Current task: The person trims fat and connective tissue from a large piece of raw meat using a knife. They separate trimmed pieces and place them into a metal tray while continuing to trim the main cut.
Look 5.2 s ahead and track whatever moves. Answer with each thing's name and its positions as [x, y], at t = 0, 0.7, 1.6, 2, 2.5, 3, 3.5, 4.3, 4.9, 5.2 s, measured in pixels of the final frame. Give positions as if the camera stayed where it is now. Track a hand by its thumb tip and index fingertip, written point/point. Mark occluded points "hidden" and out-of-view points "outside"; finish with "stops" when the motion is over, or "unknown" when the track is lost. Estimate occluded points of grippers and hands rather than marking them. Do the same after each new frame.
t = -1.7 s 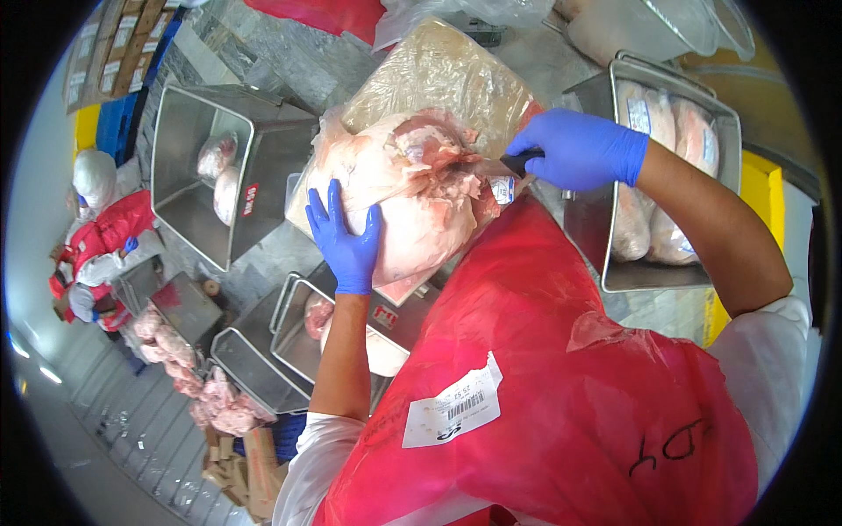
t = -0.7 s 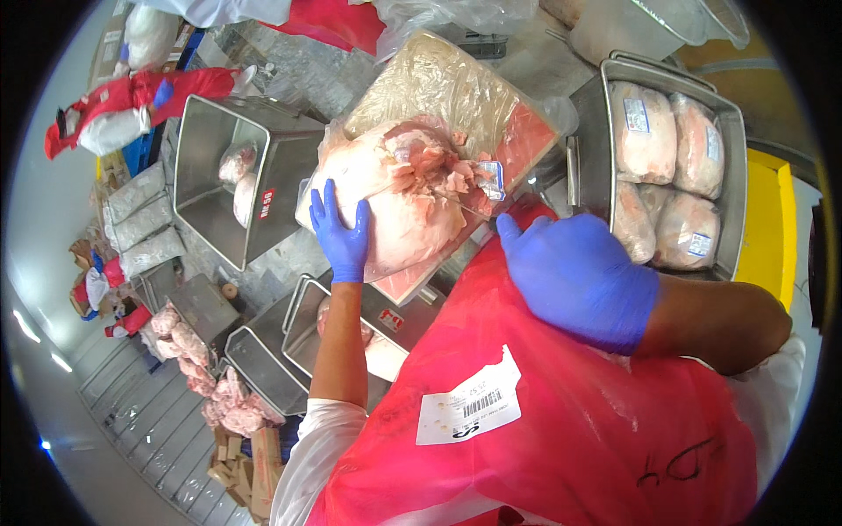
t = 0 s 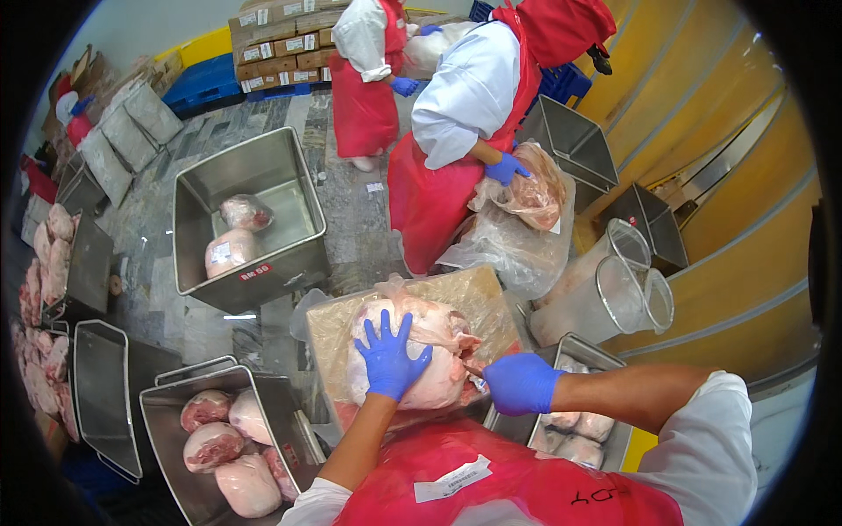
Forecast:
black-handled knife: [476, 372] [505, 348] [529, 386] [528, 387] [501, 355] [472, 356] [500, 356] [524, 390] [513, 381] [494, 374]
large fat-covered piece of raw meat: [413, 352] [423, 352] [436, 351] [431, 352] [420, 354] [420, 355] [419, 358] [433, 355] [428, 358] [422, 357]
left hand: [426, 354]/[406, 317] [416, 353]/[401, 314] [430, 352]/[429, 334] [422, 349]/[418, 340] [408, 330]/[403, 319] [411, 328]/[406, 316] [388, 327]/[387, 313] [424, 353]/[423, 343] [437, 351]/[423, 362] [442, 358]/[431, 367]
right hand: [497, 400]/[500, 396] [523, 344]/[520, 344] [548, 406]/[543, 395] [548, 407]/[540, 392] [524, 356]/[521, 352] [477, 362]/[468, 352] [524, 348]/[515, 350] [539, 411]/[535, 396] [538, 408]/[526, 384] [511, 400]/[506, 386]

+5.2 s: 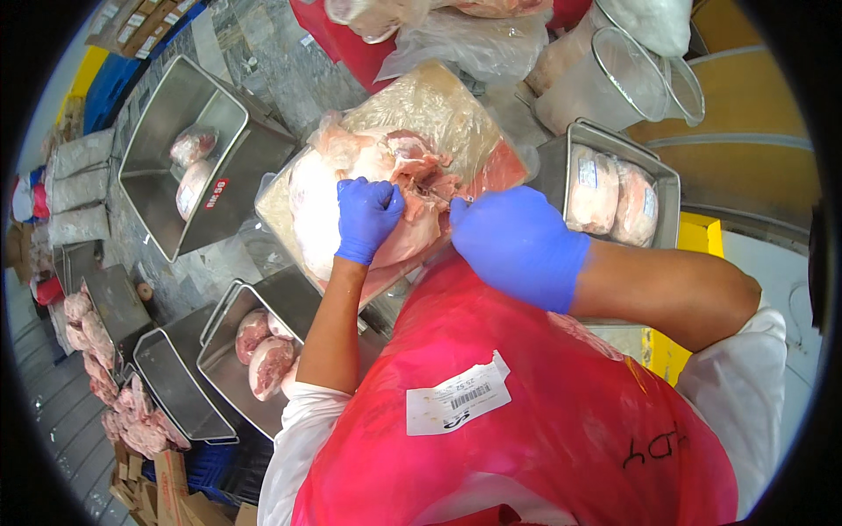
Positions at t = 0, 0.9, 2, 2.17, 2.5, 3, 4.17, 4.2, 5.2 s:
black-handled knife: [445, 204] [458, 179] [490, 220] [482, 215] [454, 205] [461, 220] [496, 208] [497, 207] [488, 206]
large fat-covered piece of raw meat: [371, 200] [354, 209] [364, 218] [372, 217] [368, 214] [360, 225] [380, 211] stops
left hand: [396, 192]/[386, 207] [325, 206]/[317, 207] [312, 194]/[305, 182] [319, 193]/[316, 178] [310, 193]/[309, 180] [292, 193]/[293, 190] [375, 200]/[358, 204] [380, 192]/[364, 202] [361, 154]/[361, 148]
right hand: [478, 238]/[469, 217] [500, 187]/[473, 177] [523, 246]/[511, 228] [511, 243]/[500, 226] [473, 230]/[466, 215] [495, 245]/[487, 221] [539, 234]/[523, 215] [538, 233]/[522, 213] [546, 239]/[526, 214]

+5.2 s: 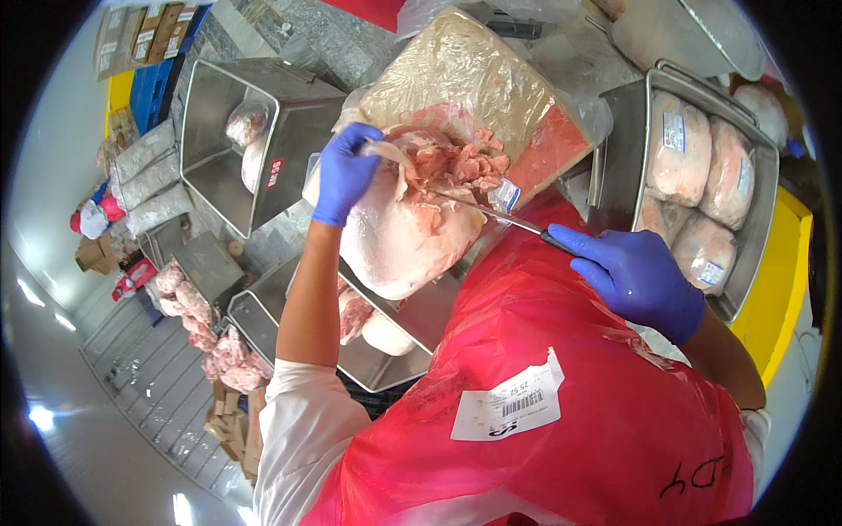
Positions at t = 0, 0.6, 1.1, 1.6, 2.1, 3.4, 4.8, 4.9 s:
black-handled knife: [516, 222] [456, 245] [379, 251] [408, 233] [516, 189] [521, 210] [548, 226] [552, 222]
large fat-covered piece of raw meat: [408, 210] [394, 215] [386, 220] [388, 219] [396, 204] [393, 199] [402, 203] [400, 207]
left hand: [382, 147]/[380, 140] [380, 234]/[340, 219] [399, 233]/[354, 221] [402, 231]/[360, 215] [387, 230]/[344, 220] [343, 210]/[316, 199] [330, 187]/[325, 171] [329, 187]/[325, 172]
right hand: [583, 269]/[563, 232] [509, 286]/[493, 248] [385, 268]/[410, 239] [424, 251]/[436, 232] [570, 228]/[547, 196] [578, 229]/[558, 216] [599, 266]/[589, 240] [603, 256]/[593, 235]

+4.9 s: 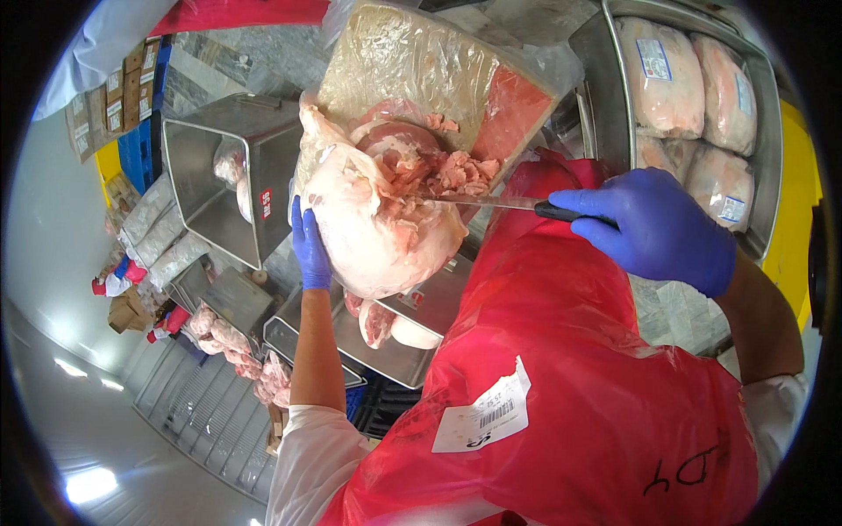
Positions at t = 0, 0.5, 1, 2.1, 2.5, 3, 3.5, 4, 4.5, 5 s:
black-handled knife: [513, 203] [487, 201] [500, 203] [496, 188] [486, 186] [461, 189] [496, 182] [478, 185] [459, 182] [495, 188]
large fat-covered piece of raw meat: [382, 210] [373, 209] [376, 212] [365, 201] stops
left hand: [305, 211]/[301, 196] [302, 219]/[301, 204] [298, 203]/[307, 192] [293, 198]/[312, 186] stops
right hand: [583, 230]/[568, 206] [547, 246]/[532, 212] [551, 230]/[559, 220] [553, 207]/[558, 206] [545, 197]/[552, 197] [503, 208]/[507, 206] [557, 198]/[560, 197] [526, 199]/[530, 199] [505, 191]/[511, 189] [549, 216]/[554, 212]

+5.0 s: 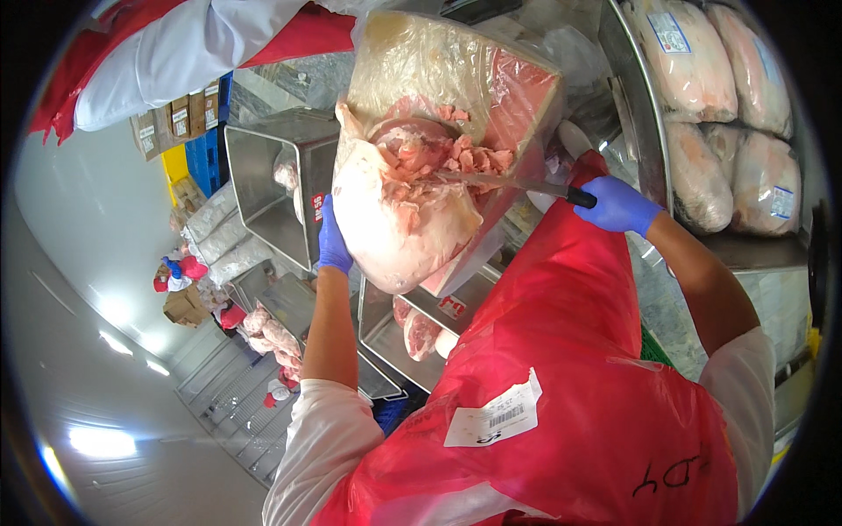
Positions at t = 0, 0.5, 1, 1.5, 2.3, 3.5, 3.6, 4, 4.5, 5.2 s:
black-handled knife: [521, 184] [504, 184] [466, 204] [493, 208] [443, 182] [496, 181] [496, 182] [494, 179] [511, 136] hidden
large fat-covered piece of raw meat: [401, 205] [410, 208] [421, 208] [412, 206] [416, 207] [405, 202] [403, 202] [401, 202] [407, 197] [393, 217]
left hand: [327, 197]/[353, 190] [334, 198]/[358, 195] [342, 199]/[361, 194] [337, 200]/[362, 194] [337, 198]/[360, 190] [337, 190]/[363, 184] [336, 190]/[362, 183] [337, 189]/[362, 182] [348, 205]/[336, 205] [409, 232]/[369, 225]
right hand: [579, 211]/[586, 209] [602, 221]/[578, 181] [564, 236]/[543, 198] [562, 265]/[554, 228] [561, 185]/[525, 167] [549, 194]/[563, 183] [546, 190]/[559, 183] [555, 182]/[562, 178] [596, 159]/[605, 151] [412, 153]/[387, 162]

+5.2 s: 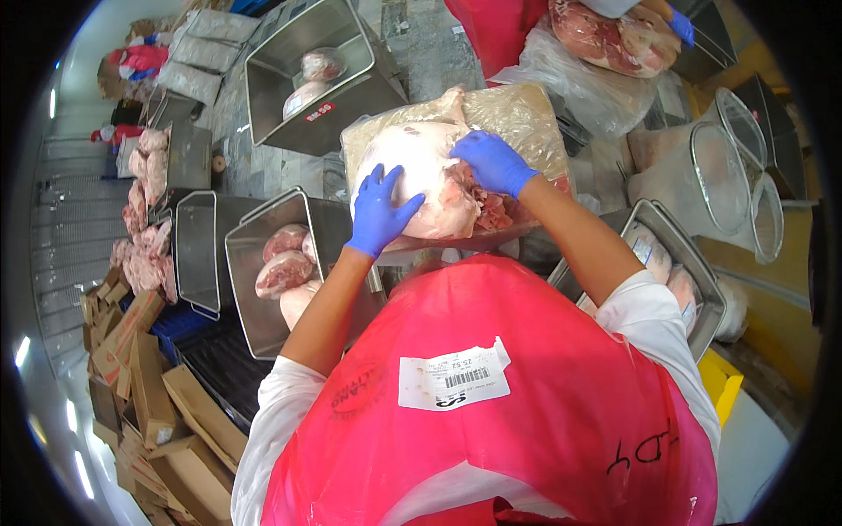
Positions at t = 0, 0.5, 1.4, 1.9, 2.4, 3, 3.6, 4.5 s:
left hand: [420, 200]/[396, 168] [448, 179]/[393, 145] [450, 169]/[399, 134] [459, 173]/[405, 134] [465, 175]/[409, 133] [462, 175]/[406, 137] [461, 165]/[409, 132] [458, 174]/[404, 139]
right hand: [473, 165]/[455, 152] [478, 180]/[477, 173] [467, 198]/[471, 204] [464, 180]/[468, 179] [472, 183]/[471, 188] [473, 188]/[473, 199] [476, 205]/[480, 213] [477, 198]/[482, 202]

